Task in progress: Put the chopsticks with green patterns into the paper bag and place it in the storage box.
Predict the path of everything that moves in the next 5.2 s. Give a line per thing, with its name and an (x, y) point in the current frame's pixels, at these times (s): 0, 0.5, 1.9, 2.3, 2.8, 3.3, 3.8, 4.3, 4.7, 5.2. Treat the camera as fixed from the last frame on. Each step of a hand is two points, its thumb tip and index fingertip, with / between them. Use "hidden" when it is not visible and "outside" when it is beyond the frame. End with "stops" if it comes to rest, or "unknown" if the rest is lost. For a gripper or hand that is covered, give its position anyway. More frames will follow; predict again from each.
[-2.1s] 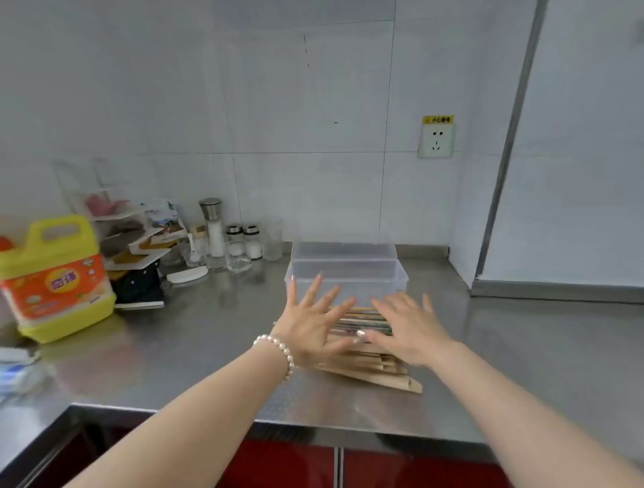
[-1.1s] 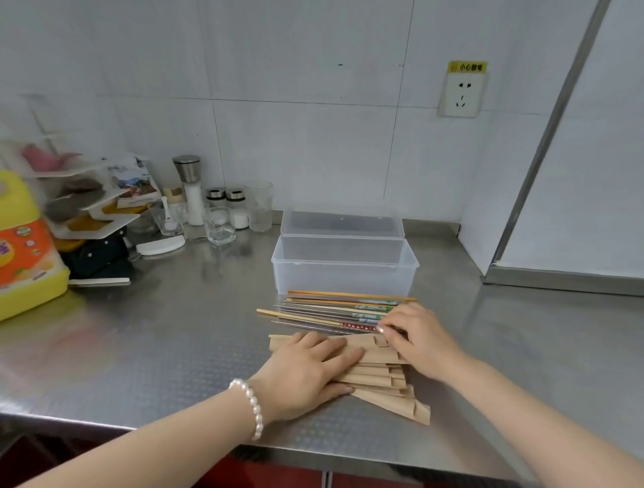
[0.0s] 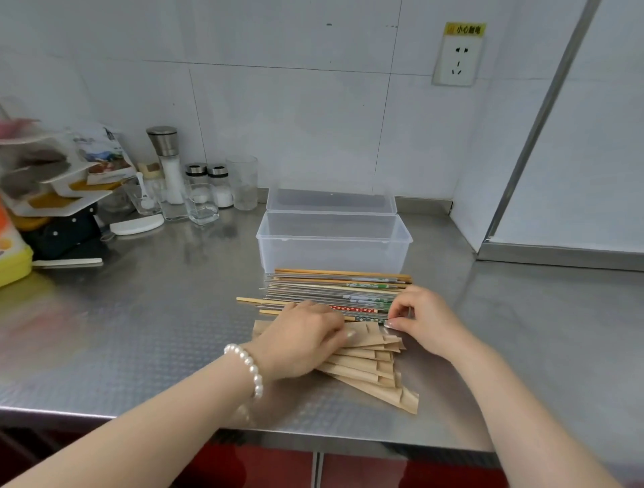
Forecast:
wooden chopstick with green patterned handle: (347, 318) (355, 313) (377, 193) (359, 213) (407, 232) (377, 242) (347, 263) (323, 238) (329, 245) (337, 252)
brown paper chopstick sleeve: (352, 329) (352, 329) (334, 242) (330, 242) (319, 249) (321, 255) (324, 263) (300, 244) (304, 250) (314, 254)
left hand: (352, 331)/(336, 336) (363, 341)/(352, 317) (330, 242)/(337, 242) (344, 255)/(335, 253) (337, 268)/(327, 252) (338, 271)/(332, 260) (341, 279)/(335, 270) (316, 252)/(306, 246) (322, 258)/(312, 251) (326, 266)/(319, 258)
right hand: (387, 324)/(389, 322) (392, 314)/(394, 319) (437, 211)/(430, 208) (436, 205)/(420, 211) (491, 208)/(470, 219) (438, 210)/(423, 221) (367, 258)/(354, 259) (338, 338)/(357, 321) (343, 340)/(360, 322) (387, 293)/(379, 293)

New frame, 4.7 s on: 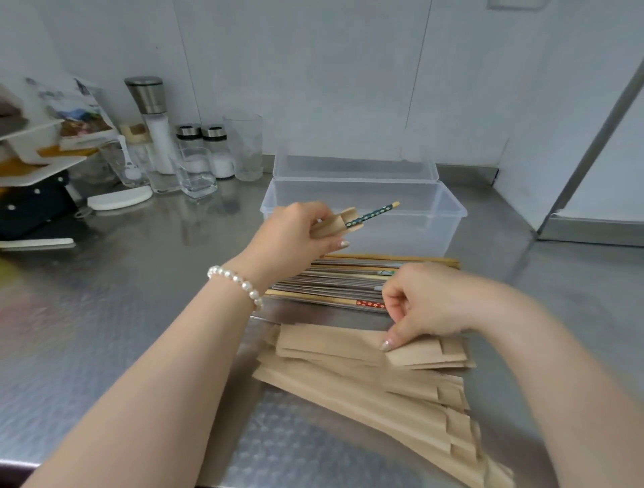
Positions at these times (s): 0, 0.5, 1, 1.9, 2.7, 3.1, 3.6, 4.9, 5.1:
wooden chopstick with green patterned handle: (360, 219) (368, 231) (372, 239) (378, 251) (374, 247) (375, 251) (375, 249) (380, 248) (380, 248)
wooden chopstick with green patterned handle: hidden hidden (375, 292) (374, 293) (379, 291) (383, 292) (381, 287) (380, 243) (380, 244)
brown paper chopstick sleeve: (329, 225) (338, 234) (342, 242) (349, 254) stops
left hand: (347, 238)/(332, 229) (351, 248)/(342, 238) (355, 256)/(345, 248) (363, 268)/(354, 253) (364, 263)/(351, 251) (364, 267)/(353, 254) (362, 266)/(351, 253) (366, 259)/(358, 253) (365, 259)/(358, 252)
right hand: (378, 349)/(402, 325) (433, 284)/(423, 284) (449, 288)/(442, 286) (428, 302)/(427, 295) (426, 294)/(429, 287) (440, 300)/(432, 297) (440, 298)/(439, 292) (414, 235)/(410, 235) (413, 232)/(406, 234)

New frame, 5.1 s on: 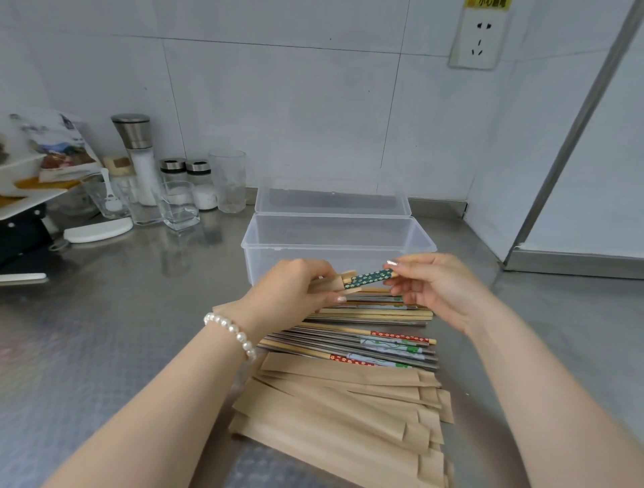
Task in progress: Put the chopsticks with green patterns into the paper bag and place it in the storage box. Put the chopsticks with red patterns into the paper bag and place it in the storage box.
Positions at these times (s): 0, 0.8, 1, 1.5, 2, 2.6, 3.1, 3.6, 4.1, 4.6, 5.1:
wooden chopstick with green patterned handle: (357, 283) (372, 274) (402, 251) (402, 204) (357, 234) (368, 261) stops
wooden chopstick with green patterned handle: (357, 279) (372, 270) (403, 247) (402, 199) (357, 229) (369, 258) stops
brown paper chopstick sleeve: (326, 285) (327, 281) (324, 245) (322, 181) (309, 236) (314, 260) stops
wooden chopstick with red patterned handle: (317, 353) (317, 353) (317, 353) (317, 353) (317, 353) (317, 353) (317, 353) (317, 353) (346, 348) (346, 346) (373, 348)
brown paper chopstick sleeve: (345, 371) (345, 371) (345, 371) (345, 371) (345, 371) (345, 371) (345, 371) (345, 371) (345, 371) (345, 371) (381, 385)
left hand: (343, 294)/(336, 287) (338, 254)/(323, 268) (256, 188)/(285, 219) (223, 196)/(250, 198) (276, 228)/(276, 223) (290, 227)/(284, 218) (362, 324)/(354, 312) (342, 362)/(349, 352) (336, 356)/(346, 345) (338, 354)/(345, 342) (379, 403)/(370, 370)
right hand: (388, 267)/(381, 268) (395, 242)/(406, 275) (430, 231)/(434, 262) (441, 188)/(434, 220) (393, 229)/(387, 235) (387, 204)/(385, 216) (367, 302)/(365, 297) (389, 356)/(387, 347) (391, 363)/(391, 356) (371, 351)/(372, 342) (376, 352)/(379, 345)

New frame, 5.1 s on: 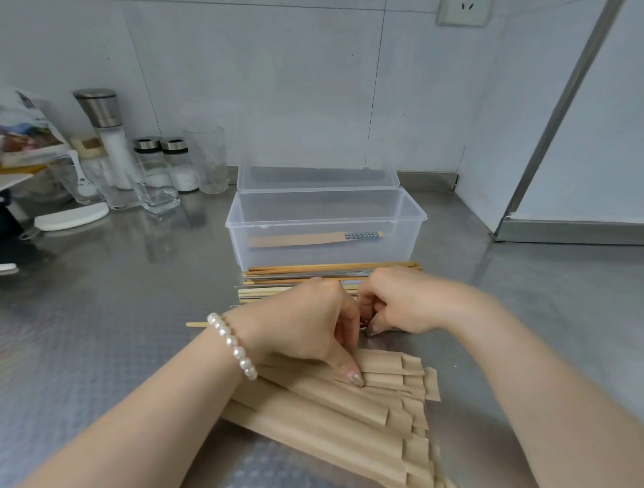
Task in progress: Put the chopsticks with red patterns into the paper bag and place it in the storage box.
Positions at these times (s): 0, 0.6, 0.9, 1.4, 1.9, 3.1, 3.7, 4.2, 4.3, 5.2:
wooden chopstick with red patterned handle: (362, 325) (352, 267) (364, 222) (443, 220) (416, 229) (357, 235) (357, 241) (359, 241) (358, 242) (362, 236)
wooden chopstick with red patterned handle: (341, 301) (341, 301) (341, 301) (341, 301) (341, 301) (341, 301) (343, 301) (343, 299) (343, 302) (415, 198)
brown paper chopstick sleeve: (367, 361) (362, 322) (337, 273) (318, 253) (324, 255) (312, 247) stops
left hand: (365, 379)/(356, 347) (363, 336)/(359, 308) (343, 286)/(353, 262) (322, 264)/(327, 241) (329, 268)/(332, 241) (314, 262)/(317, 235) (316, 266)/(318, 238) stops
right hand: (364, 329)/(366, 322) (369, 263)/(369, 258) (453, 183)/(441, 190) (556, 187)/(530, 199) (500, 182)/(487, 195) (395, 298)/(395, 292) (404, 312)/(407, 300) (403, 299)/(408, 298) (403, 305)/(408, 302) (503, 168)/(496, 175)

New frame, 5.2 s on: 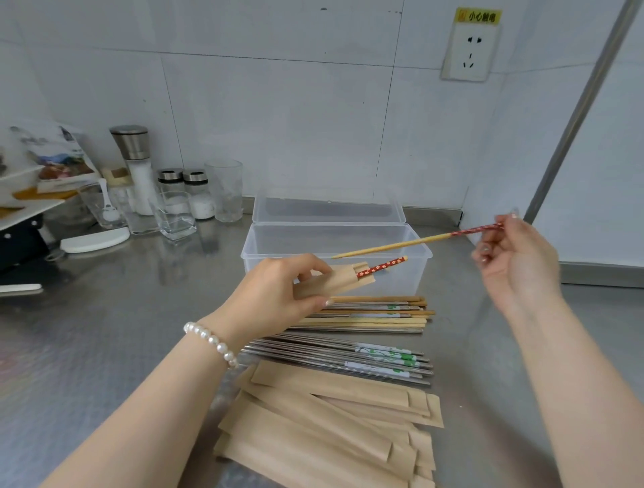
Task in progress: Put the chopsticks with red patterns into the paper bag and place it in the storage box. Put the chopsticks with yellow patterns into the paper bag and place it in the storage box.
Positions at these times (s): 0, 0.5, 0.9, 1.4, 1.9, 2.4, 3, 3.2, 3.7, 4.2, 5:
wooden chopstick with red patterned handle: (369, 271) (372, 278) (376, 282) (373, 287) (373, 277) (372, 279) (428, 230) (394, 234) (361, 248) (362, 264) (366, 278)
wooden chopstick with red patterned handle: (421, 240) (445, 253) (414, 260) (373, 282) (373, 273) (372, 275) (427, 226) (394, 231) (361, 244) (362, 261) (366, 275)
brown paper chopstick sleeve: (324, 283) (326, 289) (328, 290) (328, 293) (329, 287) (329, 288) (357, 228) (339, 245) (313, 265) (311, 271) (310, 275)
left hand: (329, 299)/(330, 272) (332, 306)/(325, 282) (333, 307)/(328, 282) (331, 308)/(328, 284) (334, 310)/(331, 284) (332, 294)/(336, 279) (228, 202)/(246, 199) (226, 216)/(240, 204) (234, 219)/(252, 210) (242, 222)/(251, 212) (359, 352)/(348, 331)
right hand: (504, 213)/(497, 219) (543, 222)/(526, 234) (482, 226)/(476, 232) (393, 275)/(386, 280) (410, 262)/(388, 260) (405, 259)/(395, 258) (461, 228)/(458, 223) (427, 224)/(426, 221) (390, 237)/(393, 242) (400, 248)/(394, 251) (394, 228)/(380, 222)

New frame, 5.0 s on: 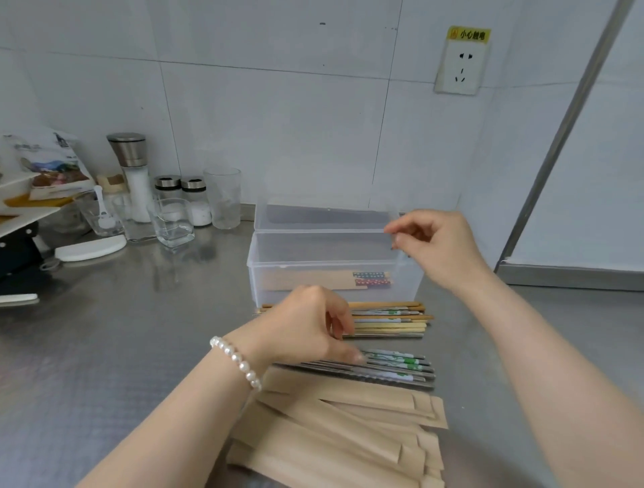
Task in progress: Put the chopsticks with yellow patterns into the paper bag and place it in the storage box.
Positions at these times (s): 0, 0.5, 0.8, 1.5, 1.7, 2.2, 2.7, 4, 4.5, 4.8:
brown paper chopstick sleeve: (344, 390) (369, 392) (364, 365) (337, 302) (323, 299) (323, 310) (321, 309) (317, 291) stops
pale yellow wooden chopstick: (372, 330) (372, 330) (372, 330) (372, 330) (372, 330) (372, 330) (367, 332) (371, 303) (434, 269) (434, 269)
left hand: (365, 357)/(353, 336) (373, 413)/(374, 377) (368, 383)/(372, 351) (357, 314)/(359, 290) (339, 309)/(341, 287) (336, 320)/(339, 300) (334, 318)/(336, 300) (330, 298)/(333, 279) (328, 298)/(328, 277) (334, 302)/(334, 280)
right hand: (395, 236)/(383, 230) (407, 363)/(406, 352) (395, 336)/(401, 341) (370, 303)/(375, 299) (416, 288)/(419, 284) (423, 337)/(419, 326) (425, 335)/(426, 328) (435, 267)/(426, 267) (524, 236)/(510, 245) (522, 237)/(508, 245)

